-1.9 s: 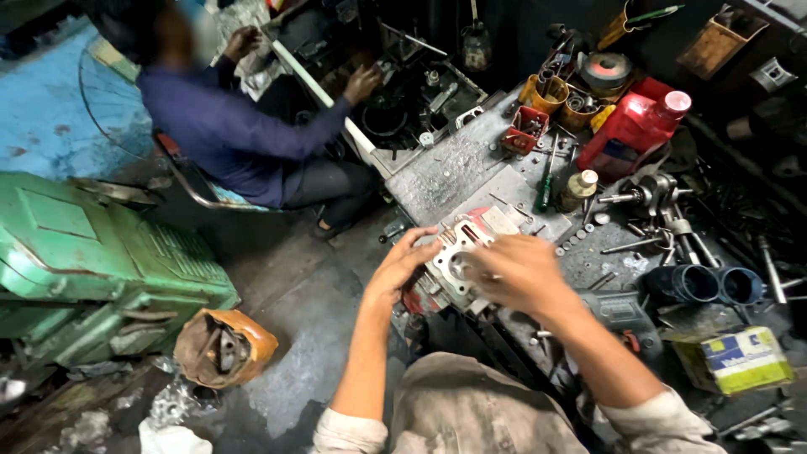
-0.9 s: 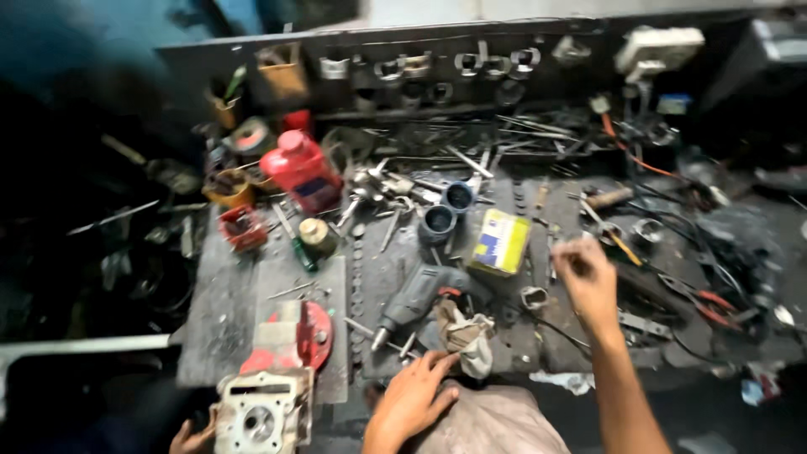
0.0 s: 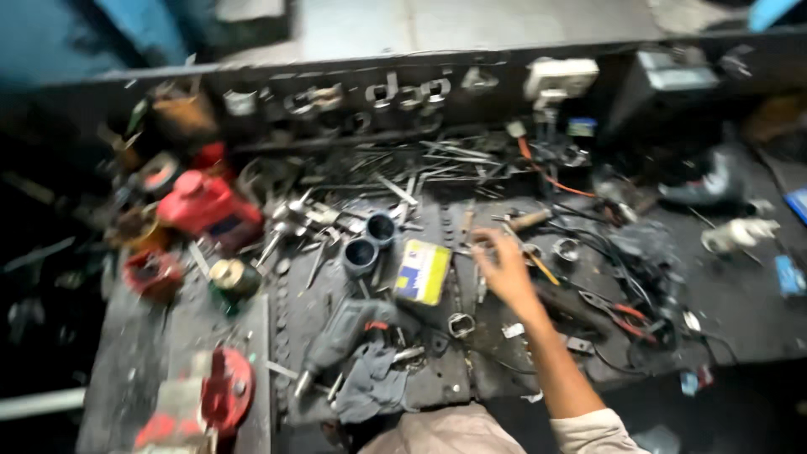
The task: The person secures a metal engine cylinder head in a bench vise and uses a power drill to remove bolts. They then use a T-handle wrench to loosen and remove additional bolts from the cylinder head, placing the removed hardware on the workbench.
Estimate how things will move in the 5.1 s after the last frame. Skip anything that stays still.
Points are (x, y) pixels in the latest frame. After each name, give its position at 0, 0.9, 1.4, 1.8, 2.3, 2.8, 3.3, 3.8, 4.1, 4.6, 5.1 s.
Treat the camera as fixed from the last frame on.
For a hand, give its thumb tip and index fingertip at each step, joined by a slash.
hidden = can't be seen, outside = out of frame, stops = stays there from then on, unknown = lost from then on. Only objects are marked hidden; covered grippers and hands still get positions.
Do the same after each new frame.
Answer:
left hand: (372, 394)/(361, 383) (386, 394)/(386, 382) (401, 365)/(400, 356) stops
right hand: (475, 251)/(477, 235) (477, 251)/(477, 244) (472, 165)/(481, 164) (482, 164)/(490, 167) (496, 162)/(503, 165) (456, 143)/(462, 141) (458, 160)/(468, 150) (460, 162)/(459, 152) (473, 166)/(464, 149) (473, 167)/(465, 155) (477, 153)/(469, 142)

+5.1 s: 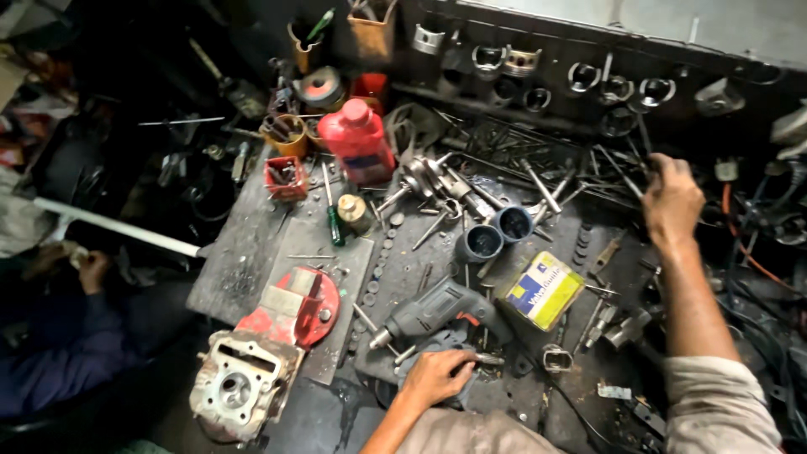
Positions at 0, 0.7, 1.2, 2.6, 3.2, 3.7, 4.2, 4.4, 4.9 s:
grey power drill: (435, 309) (435, 309) (435, 317) (660, 248) (656, 266) stops
grey cloth rag: (448, 346) (448, 346) (448, 346) (448, 346) (448, 346) (448, 346) (459, 334) (458, 323) (409, 308)
steel T-handle wrench: (405, 354) (405, 354) (405, 354) (386, 324) (396, 314) (335, 332) (322, 446) outside outside
blue cutter bit with pilot rod: hidden hidden hidden hidden (408, 269) (344, 270) (321, 377) (368, 422) outside
left hand: (471, 369)/(472, 360) (464, 376)/(466, 366) (429, 398)/(432, 387) (417, 346)/(409, 328) (402, 337)/(395, 323) (353, 343)/(336, 329) outside/(348, 435) outside outside
right hand: (656, 181)/(652, 166) (571, 226)/(565, 214) (444, 346)/(405, 302) (638, 242)/(652, 229) (447, 319)/(444, 290) (448, 318)/(440, 286) (454, 347)/(449, 299) (473, 340)/(463, 308) (422, 396)/(417, 378)

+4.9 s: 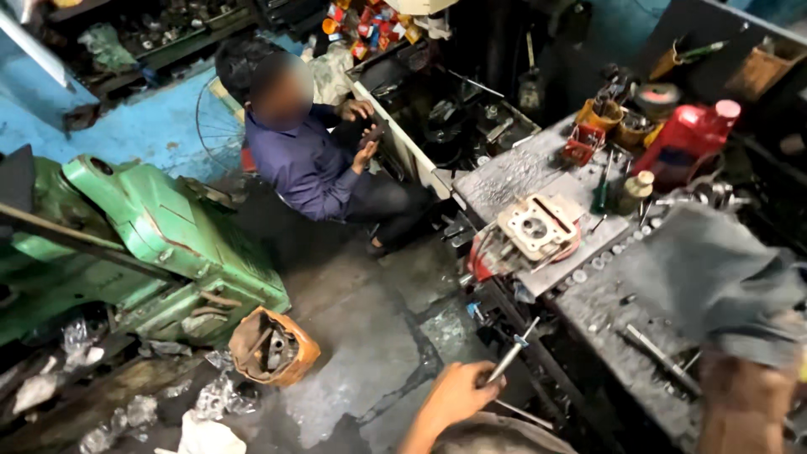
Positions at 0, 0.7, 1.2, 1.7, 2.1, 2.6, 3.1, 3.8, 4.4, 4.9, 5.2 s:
grey cloth rag: (712, 277) (508, 418) outside (534, 440) (526, 413) (520, 399) (632, 306) stops
steel T-handle wrench: (503, 364) (489, 390) outside (542, 426) (540, 391) (486, 390) (486, 412) (461, 405) (472, 412) (557, 395) (627, 414)
blue cutter bit with pilot rod: (522, 339) hidden hidden hidden hidden hidden (512, 432) (486, 434) (498, 443) (595, 424) outside
left hand: (495, 391)/(496, 386) (494, 399)/(498, 394) (521, 447)/(523, 420) (551, 437)/(556, 418) (537, 394)/(535, 378) (502, 391)/(490, 399) (474, 374)/(469, 404) (457, 356)/(448, 387) (466, 362)/(457, 394) (550, 350)/(537, 380) (625, 361)/(607, 391)
right hand: (710, 340)/(714, 324) (511, 429)/(513, 416) outside outside (525, 421)/(533, 410) (562, 406)/(553, 394) (539, 412)/(531, 421) (473, 445)/(483, 431) (492, 447)/(496, 442) (594, 444)/(592, 428) outside/(669, 451)

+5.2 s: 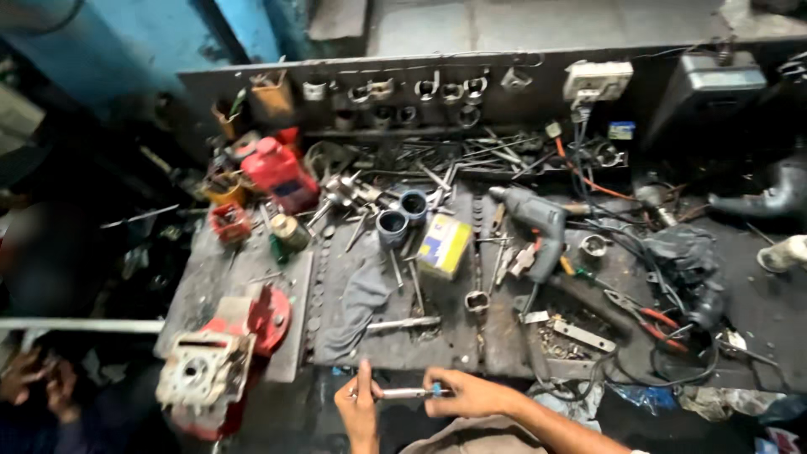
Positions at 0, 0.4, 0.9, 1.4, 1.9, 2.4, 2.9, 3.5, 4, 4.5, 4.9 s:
steel T-handle wrench: (400, 393) (408, 345) (346, 289) (364, 298) (365, 291) stops
blue cutter bit with pilot rod: (436, 391) (459, 344) (489, 285) (491, 135) hidden hidden hidden hidden hidden hidden hidden
left hand: (363, 364)/(376, 394) (364, 324)/(382, 342) (328, 292)/(345, 286) (343, 297)/(362, 296) (343, 292)/(361, 292) stops
right hand: (429, 409)/(430, 396) (463, 352)/(466, 365) (482, 290)/(479, 289) (505, 150)/(518, 126) (503, 195)/(499, 192) (476, 153)/(471, 147) (478, 150)/(484, 142) (476, 155)/(474, 148) (477, 151)/(488, 143) (468, 149)/(484, 141) (459, 150)/(485, 141)

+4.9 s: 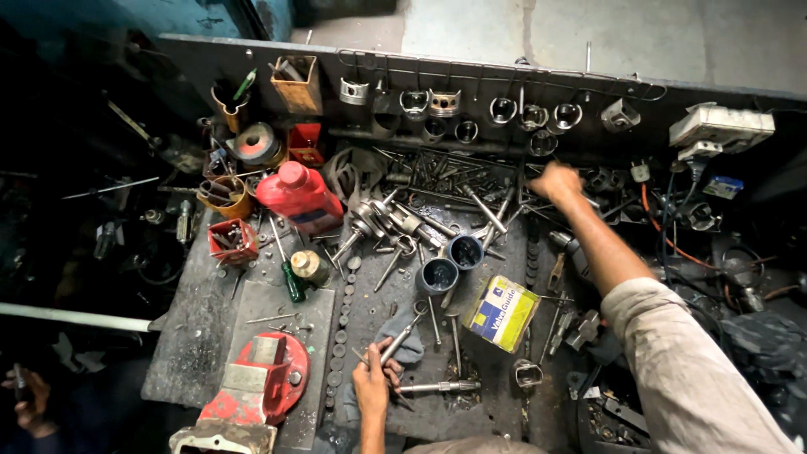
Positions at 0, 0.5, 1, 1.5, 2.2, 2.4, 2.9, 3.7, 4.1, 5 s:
steel T-handle wrench: (395, 346) (387, 344) (432, 403) outside outside outside outside outside outside outside
steel cutter bit with pilot rod: hidden (552, 227) (517, 353) outside outside outside outside outside outside outside
left hand: (371, 346)/(390, 340) (362, 348)/(383, 339) (432, 418)/(425, 394) outside outside outside outside outside outside outside
right hand: (520, 183)/(551, 176) (565, 238)/(567, 225) (529, 366)/(526, 349) outside outside outside outside outside outside outside

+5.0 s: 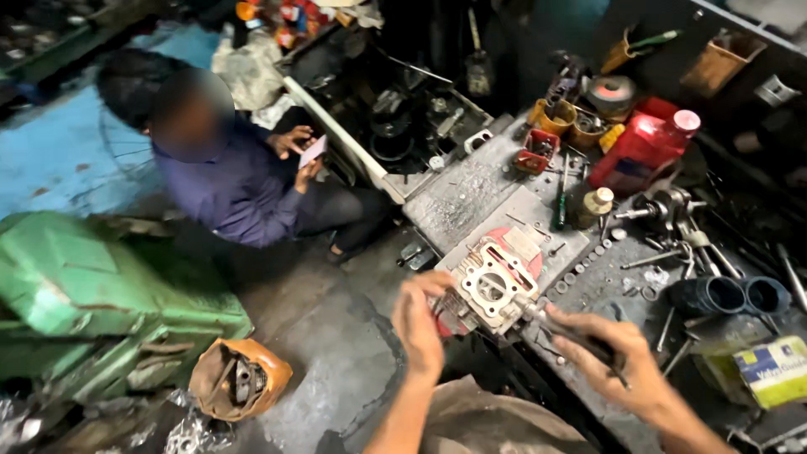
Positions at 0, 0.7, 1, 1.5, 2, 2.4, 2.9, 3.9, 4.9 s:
steel T-handle wrench: (580, 338) (519, 291) (520, 299) (530, 296) (511, 292) (517, 316) (541, 319) (537, 303) (506, 277)
steel cutter bit with pilot rod: (535, 313) (497, 281) (507, 291) (494, 283) (481, 284) (500, 284) (523, 311) (519, 296) (482, 266)
left hand: (424, 292)/(446, 288) (481, 277)/(473, 250) (486, 280)/(482, 257) (469, 265)/(454, 243) (491, 343)/(487, 353) (476, 348)/(475, 353) (583, 247)/(592, 249) (480, 323)/(471, 278) (482, 322)/(472, 338)
right hand: (560, 349)/(551, 321) (533, 306)/(503, 280) (550, 330)/(521, 318) (549, 270)/(521, 275) (573, 300)/(536, 263) (553, 313)/(532, 283) (556, 318)/(549, 304) (554, 336)/(540, 297) (543, 313)/(516, 271)

